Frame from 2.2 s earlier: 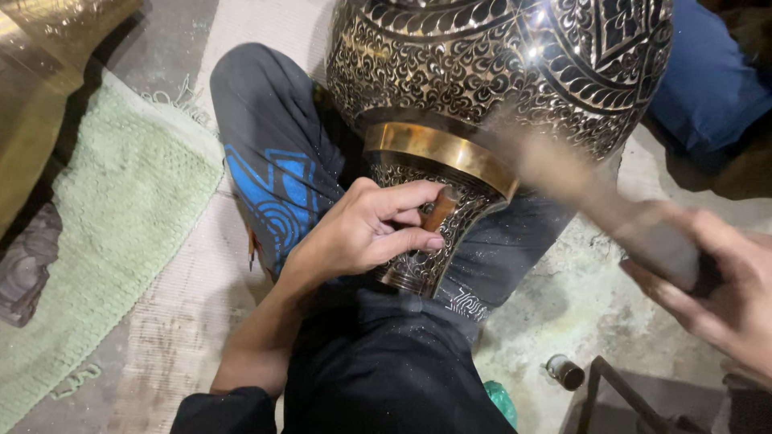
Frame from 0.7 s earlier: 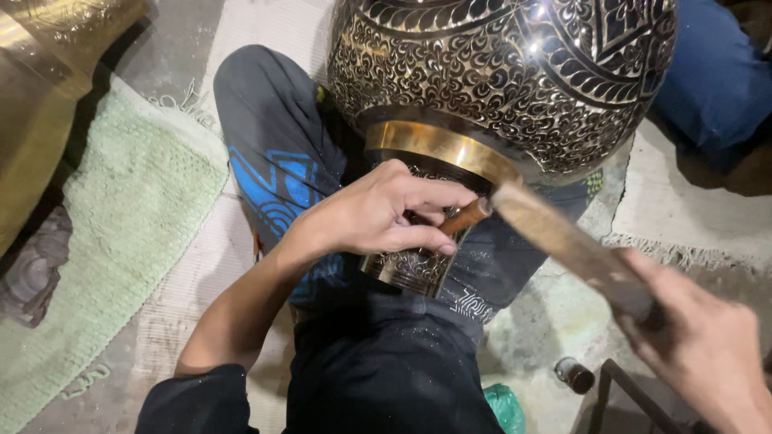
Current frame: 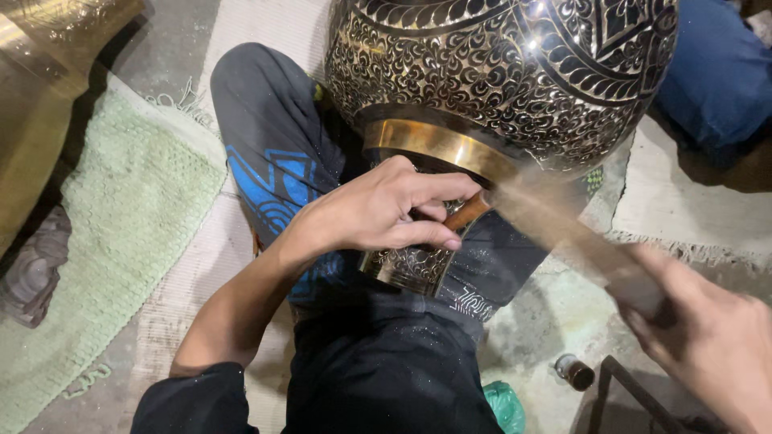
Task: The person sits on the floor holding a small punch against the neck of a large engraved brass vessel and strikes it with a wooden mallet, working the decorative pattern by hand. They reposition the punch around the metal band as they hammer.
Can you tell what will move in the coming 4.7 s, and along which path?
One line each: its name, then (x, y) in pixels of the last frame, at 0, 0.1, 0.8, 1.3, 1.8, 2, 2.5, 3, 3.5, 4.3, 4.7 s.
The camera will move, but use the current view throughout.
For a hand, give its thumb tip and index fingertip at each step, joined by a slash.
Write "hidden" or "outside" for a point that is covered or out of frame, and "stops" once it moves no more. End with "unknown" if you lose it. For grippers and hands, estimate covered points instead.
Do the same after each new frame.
small orange-handled metal punch: (466, 213) (468, 211) (472, 213) (478, 212) (470, 220) (480, 211) (478, 210) (469, 225) (448, 184) (469, 213) (471, 214)
flat wooden mallet stick: (594, 256) (636, 245) (600, 257) (658, 244) (593, 272) (643, 245) (672, 241) (555, 269) (681, 238) (607, 241) (676, 243)
left hand: (459, 246)/(485, 195) (457, 246)/(482, 196) (460, 245)/(488, 200) (465, 249)/(499, 195) (461, 248)/(497, 198) (469, 245)/(501, 187) (462, 245)/(498, 194) (456, 247)/(495, 209) (448, 217)/(467, 171) (456, 237)/(494, 187) (454, 244)/(490, 193)
right hand: (622, 304)/(651, 260) (627, 305)/(651, 253) (633, 305)/(657, 261) (634, 306)/(649, 259) (638, 322)/(651, 261) (630, 299)/(667, 251) (602, 284)/(644, 277) (566, 305)/(594, 271) (591, 273)/(627, 246) (558, 265)/(576, 257) (560, 272)/(591, 256)

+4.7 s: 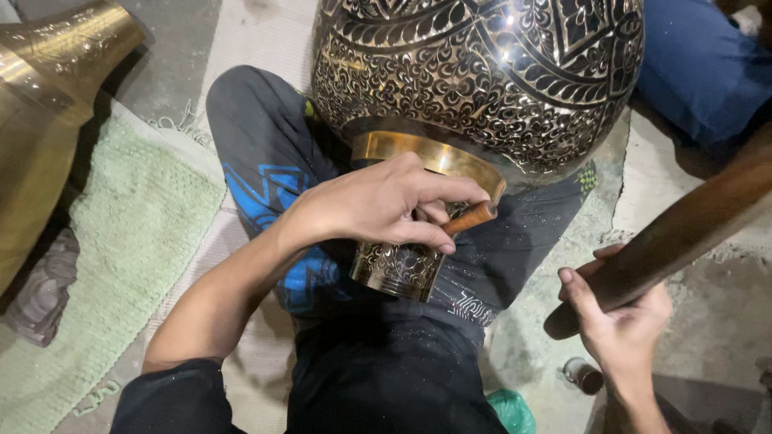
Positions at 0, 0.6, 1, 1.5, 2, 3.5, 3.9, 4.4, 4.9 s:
small orange-handled metal punch: (467, 219) (469, 216) (469, 220) (466, 227) (451, 234) (456, 230) (471, 241) (470, 260) (477, 254)
flat wooden mallet stick: (669, 241) (609, 237) (564, 256) (560, 258) (482, 279) (482, 279) (525, 281) (549, 313) (565, 321)
left hand: (451, 250)/(485, 198) (456, 248)/(486, 197) (457, 247)/(490, 198) (451, 254)/(486, 210) (438, 260)/(480, 218) (447, 256)/(491, 209) (455, 264)/(487, 239) (447, 277)/(498, 254) (460, 277)/(502, 250)
right hand: (562, 274)/(592, 257) (573, 290)/(595, 257) (573, 285)/(600, 258) (579, 290)/(597, 273) (528, 252)/(570, 214) (483, 250)/(528, 225) (508, 284)/(515, 264) (522, 320)/(545, 312) (528, 333)/(545, 325)

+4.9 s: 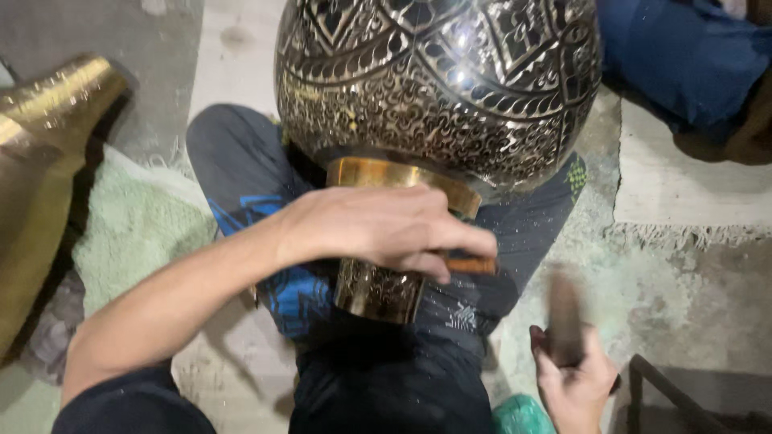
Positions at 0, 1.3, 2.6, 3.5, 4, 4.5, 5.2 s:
small orange-handled metal punch: (468, 264) (470, 262) (456, 223) (424, 228) (432, 228) (441, 229) (447, 228)
flat wooden mallet stick: (566, 325) (591, 313) (595, 304) (618, 222) (598, 222) (584, 229) (562, 235)
left hand: (453, 289)/(493, 258) (451, 283)/(487, 252) (453, 249)/(483, 224) (421, 253)/(429, 204) (427, 251)/(439, 204) (437, 256)/(449, 205) (442, 255)/(452, 205)
right hand: (538, 336)/(555, 326) (547, 331)/(572, 312) (546, 321)/(573, 300) (599, 266)/(637, 234) (585, 277)/(585, 227) (593, 279)/(616, 224) (620, 280)/(636, 227)

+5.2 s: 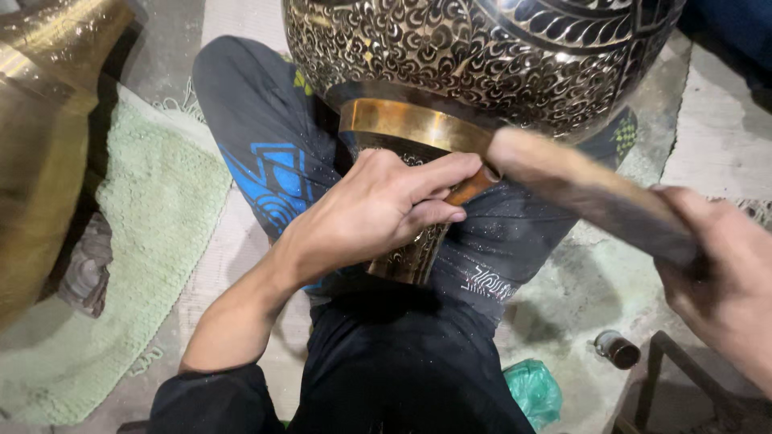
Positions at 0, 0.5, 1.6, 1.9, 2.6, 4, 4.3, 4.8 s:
small orange-handled metal punch: (470, 187) (463, 188) (380, 134) (433, 176) (427, 175) (438, 206) (444, 201) (444, 203)
flat wooden mallet stick: (603, 199) (591, 206) (751, 187) (743, 164) (604, 155) (547, 216) (616, 179) (580, 204)
left hand: (463, 217)/(479, 162) (453, 215)/(474, 164) (406, 169)/(389, 111) (438, 200)/(437, 152) (434, 201)/(436, 156) (439, 231)/(451, 187) (443, 231)/(449, 190) (439, 233)/(451, 195)
right hand: (657, 253)/(687, 197) (669, 264)/(673, 194) (703, 210)/(715, 149) (648, 228)/(694, 176) (639, 216)/(653, 129) (604, 256)/(617, 209) (600, 261)/(605, 202) (598, 252)/(622, 198)

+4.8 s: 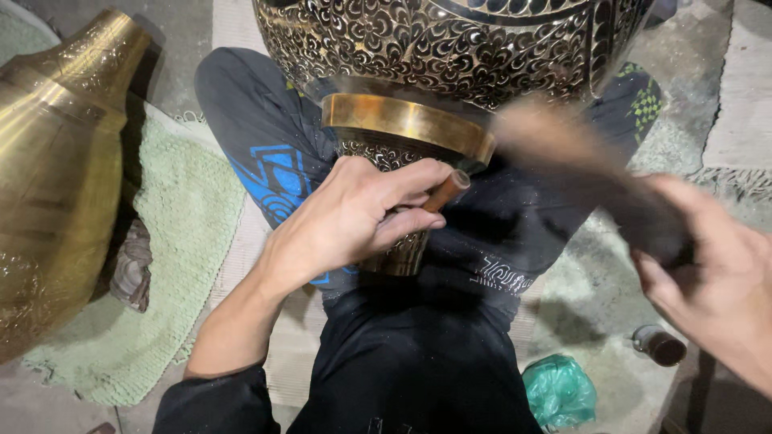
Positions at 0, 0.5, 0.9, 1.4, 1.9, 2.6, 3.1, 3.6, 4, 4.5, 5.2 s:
small orange-handled metal punch: (444, 193) (445, 195) (448, 191) (433, 180) (451, 184) (420, 194) (416, 201) (421, 202) (421, 198) (423, 202) (429, 201)
flat wooden mallet stick: (603, 187) (570, 202) (592, 192) (634, 176) (723, 139) (761, 219) (752, 221) (670, 129) (587, 151) (571, 186) (624, 150)
left hand: (441, 224)/(450, 184) (444, 225)/(449, 185) (442, 223)/(450, 184) (436, 209)/(442, 165) (437, 218)/(444, 184) (423, 227)/(424, 180) (421, 227)/(423, 176) (427, 227)/(427, 180) (426, 225)/(426, 175) (426, 227)/(429, 187) (428, 229)/(425, 197)
right hand: (627, 238)/(650, 177) (632, 251)/(648, 191) (623, 250)/(649, 189) (661, 251)/(677, 184) (645, 248)/(648, 184) (693, 226)/(752, 174) (691, 223)/(737, 162) (671, 210)/(705, 121) (663, 232)/(632, 156) (660, 221)/(645, 152) (651, 235)/(639, 164)

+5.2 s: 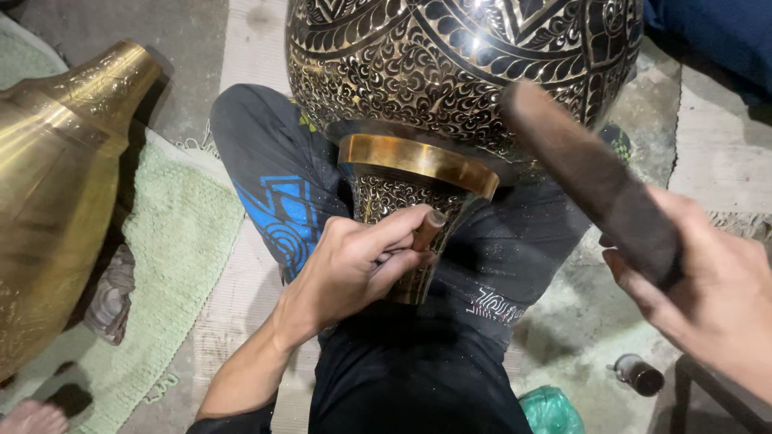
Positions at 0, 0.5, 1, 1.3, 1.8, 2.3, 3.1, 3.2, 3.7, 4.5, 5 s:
small orange-handled metal punch: (426, 233) (429, 230) (434, 236) (432, 226) (441, 225) (461, 233) (467, 240) stops
flat wooden mallet stick: (600, 190) (567, 216) (564, 230) (574, 219) (732, 153) (712, 178) (673, 230) (594, 250) (683, 235) (595, 262) (683, 247)
left hand: (424, 260)/(423, 228) (431, 258)/(434, 225) (438, 260)/(443, 212) (442, 255)/(440, 204) (444, 255)/(439, 214) (456, 266)/(479, 222) (456, 272)/(491, 222) (457, 271)/(491, 224) (455, 271)/(485, 232) (451, 271)/(494, 232) (449, 271)/(491, 229)
right hand: (627, 269)/(613, 204) (634, 272)/(626, 206) (637, 264)/(629, 199) (653, 280)/(628, 208) (671, 253)/(671, 215) (673, 248)/(706, 224) (619, 289)/(651, 266) (628, 292)/(655, 264) (627, 304)/(654, 260) (623, 302)/(645, 262) (637, 319)/(647, 264)

